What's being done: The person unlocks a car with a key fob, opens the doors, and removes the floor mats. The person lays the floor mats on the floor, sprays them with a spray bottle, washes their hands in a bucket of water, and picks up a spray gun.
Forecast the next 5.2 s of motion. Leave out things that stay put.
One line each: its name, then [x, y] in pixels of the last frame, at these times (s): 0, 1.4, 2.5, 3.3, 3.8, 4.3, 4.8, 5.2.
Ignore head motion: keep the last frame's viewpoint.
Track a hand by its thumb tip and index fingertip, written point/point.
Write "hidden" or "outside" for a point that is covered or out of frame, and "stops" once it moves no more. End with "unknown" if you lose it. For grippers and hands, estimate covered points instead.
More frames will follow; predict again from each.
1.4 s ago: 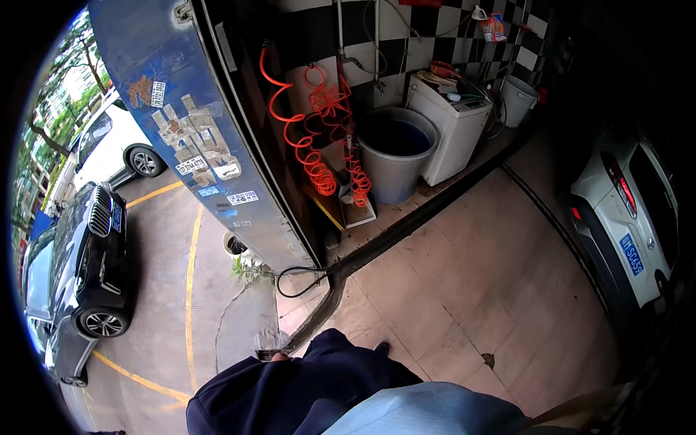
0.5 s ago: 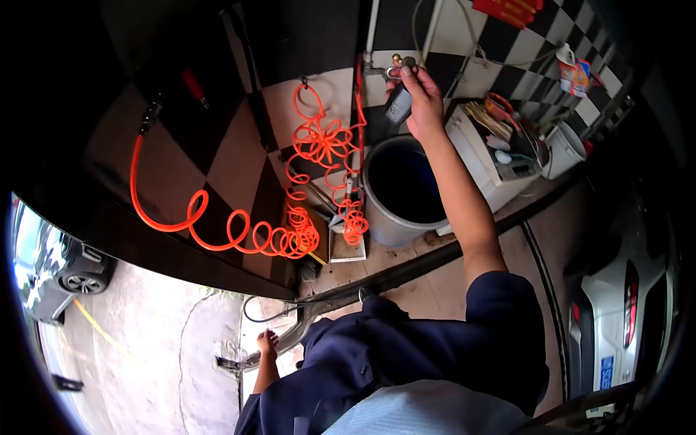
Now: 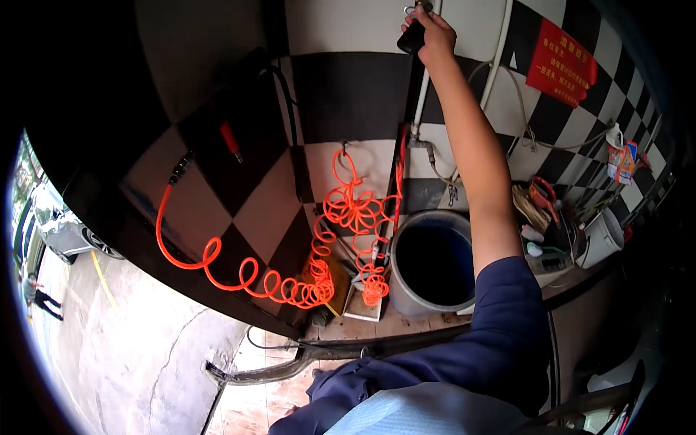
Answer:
bunch of keys with black fob: [413, 32] [385, 13] hidden hidden hidden hidden hidden hidden
left hand: [289, 400]/[293, 402] outside outside unknown
right hand: [417, 10]/[417, 11] [377, 272]/[382, 269] outside [114, 422]/[115, 422] unknown

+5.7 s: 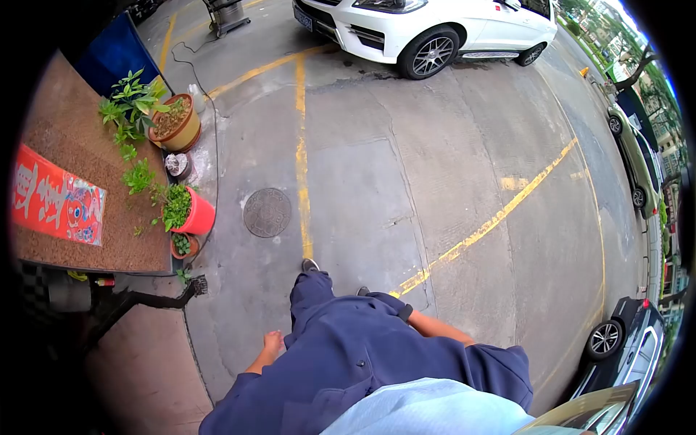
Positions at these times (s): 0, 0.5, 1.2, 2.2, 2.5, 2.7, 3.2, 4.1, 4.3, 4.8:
left hand: [280, 330]/[280, 331] [238, 145]/[239, 148] [226, 103]/[226, 106] [234, 15]/[233, 17] [241, 5]/[241, 6] outside outside outside outside outside
right hand: [369, 303]/[365, 303] [306, 159]/[307, 162] [280, 56]/[280, 60] outside/[269, 2] outside outside outside outside outside outside

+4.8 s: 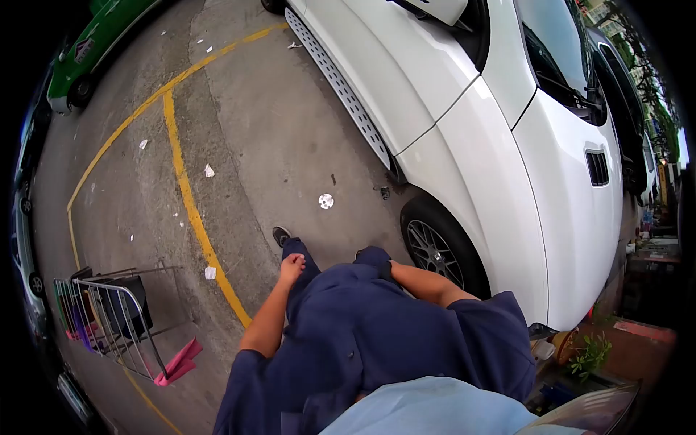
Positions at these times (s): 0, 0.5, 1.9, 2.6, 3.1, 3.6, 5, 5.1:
left hand: [303, 257]/[304, 257] [257, 173]/[259, 175] outside outside outside outside outside outside
right hand: [355, 269]/[361, 267] [288, 192]/[290, 188] outside outside outside outside stops

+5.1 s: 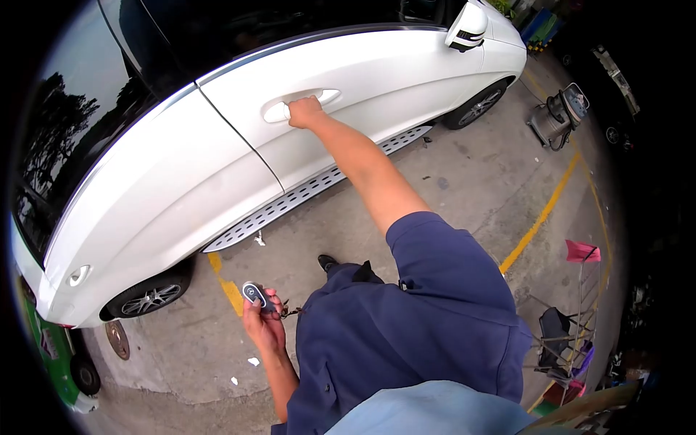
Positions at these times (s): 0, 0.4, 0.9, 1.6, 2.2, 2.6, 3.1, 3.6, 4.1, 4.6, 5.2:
black and silver Mercedes key fob with keyring: [257, 297] [261, 306] [264, 314] [264, 323] [259, 346] [301, 344] [327, 325] [336, 326] [227, 373] [159, 399] [135, 413]
white front passenger car door: [348, 87] [348, 87] [348, 87] [345, 86] [479, 144] [534, 197] [552, 183] [544, 157] [538, 170] outside outside
white rear car door: [161, 177] [161, 177] [161, 177] [161, 177] [161, 177] [161, 177] [161, 177] [161, 177] [161, 177] [161, 177] [116, 219]
left hand: [256, 300]/[259, 288] [262, 310]/[264, 298] [266, 319]/[266, 307] [266, 327]/[267, 317] [261, 350]/[264, 341] [300, 348]/[306, 340] [327, 330]/[332, 323] [334, 332]/[339, 325] [229, 377]/[229, 370] [162, 401]/[160, 396] [136, 413]/[134, 409]
right hand: [298, 119]/[297, 115] [297, 118]/[295, 113] [296, 118]/[294, 113] [304, 132]/[307, 123] [490, 255]/[494, 238] [572, 296]/[586, 308] [607, 271]/[613, 275] [609, 271]/[616, 274] [532, 248]/[542, 254] [97, 296]/[89, 282] [88, 310]/[87, 302]

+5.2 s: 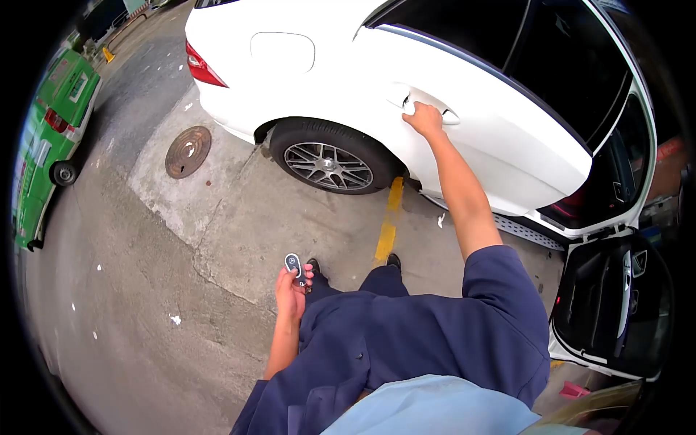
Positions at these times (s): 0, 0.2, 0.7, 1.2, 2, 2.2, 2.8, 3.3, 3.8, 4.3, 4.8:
black and silver Mercedes key fob with keyring: [294, 268] [277, 248] [325, 297] [367, 313] [431, 315] [428, 321] hidden hidden hidden hidden hidden
white rear car door: [489, 120] [480, 146] [546, 288] [551, 303] [540, 314] stops
left hand: [295, 269]/[298, 261] [277, 254]/[282, 247] [323, 300]/[329, 297] [366, 314]/[372, 314] [428, 322]/[440, 319] [431, 318]/[443, 315] [447, 221]/[443, 223] [438, 160]/[432, 164] [456, 148]/[452, 152] [484, 136]/[485, 135] [487, 128]/[488, 125]
right hand: [408, 115]/[417, 112] [426, 198]/[433, 191] outside/[519, 425] outside [431, 337]/[425, 306] [436, 328]/[430, 311] [418, 276]/[417, 273] [459, 199]/[456, 198] [474, 187]/[470, 190] [479, 166]/[480, 169] [510, 152]/[509, 151]

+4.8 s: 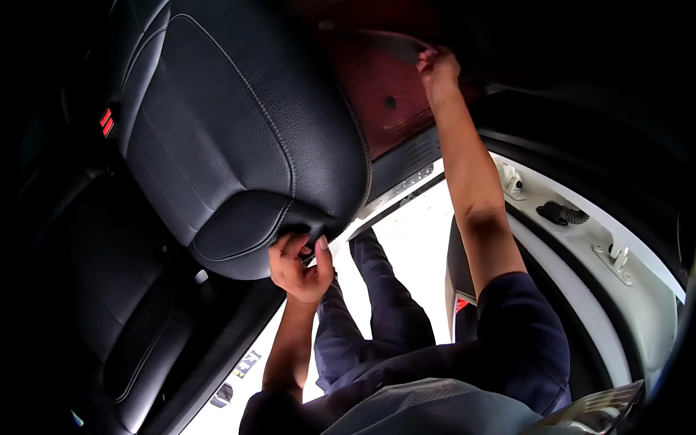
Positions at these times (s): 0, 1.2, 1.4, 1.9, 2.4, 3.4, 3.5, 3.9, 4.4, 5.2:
dark red floor mat with grey backing: [391, 33] [385, 48] [419, 55] [417, 51] [410, 41] [401, 343] [408, 370] [434, 398] [494, 376] [535, 317]
left hand: [317, 237]/[306, 238] [322, 240]/[306, 236] [322, 239]/[306, 236] [321, 238]/[306, 237] [323, 240]/[308, 237] [368, 381]/[367, 378] [370, 391]/[369, 387] [418, 403]/[413, 398] [493, 382]/[487, 380] [535, 356]/[531, 354]
right hand: [435, 55]/[429, 53] [372, 87]/[373, 79] [430, 60]/[437, 70] [431, 65]/[450, 79] [424, 65]/[440, 70] [407, 373]/[411, 370] [411, 389]/[415, 385] [437, 410]/[438, 408] [482, 412]/[483, 412] [554, 351]/[558, 346]

